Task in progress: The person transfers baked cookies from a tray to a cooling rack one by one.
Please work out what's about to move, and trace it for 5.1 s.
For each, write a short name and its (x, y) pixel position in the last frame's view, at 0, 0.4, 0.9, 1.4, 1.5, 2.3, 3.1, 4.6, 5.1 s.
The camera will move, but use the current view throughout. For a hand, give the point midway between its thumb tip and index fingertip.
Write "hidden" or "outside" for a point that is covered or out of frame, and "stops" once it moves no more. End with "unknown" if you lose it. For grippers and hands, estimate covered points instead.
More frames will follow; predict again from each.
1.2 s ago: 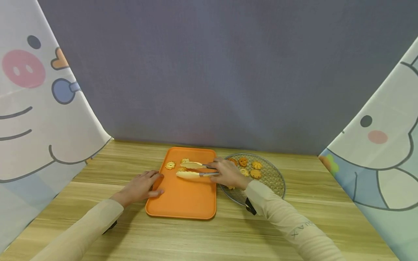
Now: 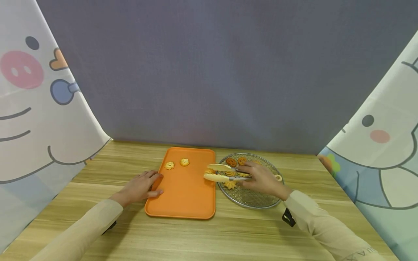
yellow-tipped metal tongs: (234, 174) (245, 176) (256, 179) (267, 183) (268, 184) (273, 189) (273, 188) (231, 175) (218, 167)
golden-brown swirl cookie: (209, 173) (218, 173) (228, 175) (238, 178) (239, 179) (243, 183) stops
right hand: (240, 178) (251, 179) (263, 183) (274, 188) (276, 189) (280, 194) (279, 193) (237, 179) (222, 170)

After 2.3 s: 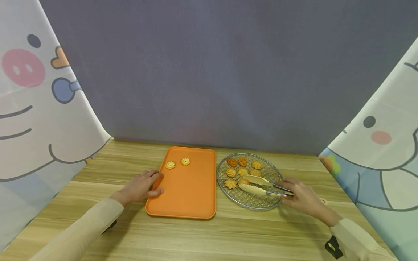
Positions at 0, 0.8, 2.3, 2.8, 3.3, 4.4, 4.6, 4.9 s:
yellow-tipped metal tongs: (274, 189) (273, 188) (232, 176) (219, 167) (210, 160) (206, 163) stops
right hand: (280, 194) (280, 193) (238, 179) (223, 170) (213, 163) (208, 166) stops

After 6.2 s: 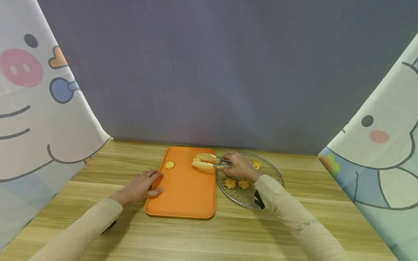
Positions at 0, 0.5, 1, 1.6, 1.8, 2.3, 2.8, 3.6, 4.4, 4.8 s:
yellow-tipped metal tongs: (218, 163) (226, 167) (236, 171) (251, 175) (256, 177) (271, 181) (282, 185) (288, 191) (287, 190) (279, 185)
pale yellow speckled cookie: (197, 161) (203, 165) (211, 169) (224, 172) (229, 173) (242, 175) (252, 178) (256, 183) stops
right hand: (222, 165) (230, 169) (241, 174) (257, 179) (262, 181) (279, 186) (290, 190) (296, 198) (296, 196) (288, 190)

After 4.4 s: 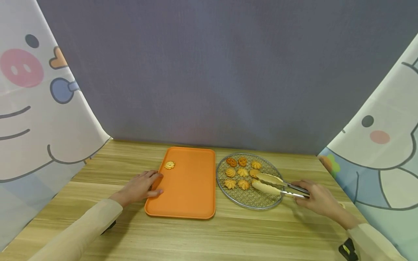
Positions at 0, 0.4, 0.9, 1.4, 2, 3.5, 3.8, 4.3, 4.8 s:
yellow-tipped metal tongs: (287, 189) (278, 185) (263, 181) (244, 178) (224, 171) (194, 164) stops
right hand: (296, 195) (288, 190) (270, 186) (250, 182) (229, 174) (195, 168) stops

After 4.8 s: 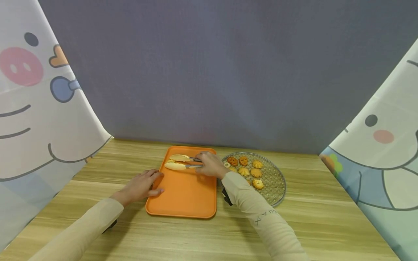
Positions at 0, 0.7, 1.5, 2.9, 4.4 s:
yellow-tipped metal tongs: (192, 163) (198, 161) (217, 165) (260, 174) (295, 179)
pale yellow speckled cookie: (170, 163) (175, 162) (194, 166) (232, 170) (267, 171)
right hand: (193, 166) (199, 164) (220, 168) (267, 177) (304, 185)

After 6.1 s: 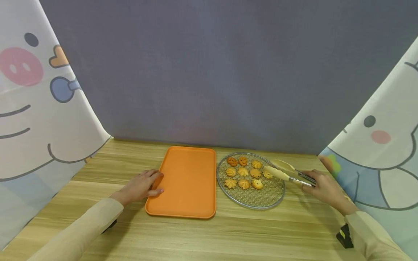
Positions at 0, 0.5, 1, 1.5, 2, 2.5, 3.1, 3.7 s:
yellow-tipped metal tongs: (296, 176) (298, 172) (302, 170) (304, 171) (304, 173) (303, 174) (301, 176) hidden
right hand: (306, 182) (308, 178) (311, 177) (313, 178) (312, 180) (311, 180) (308, 182) unknown

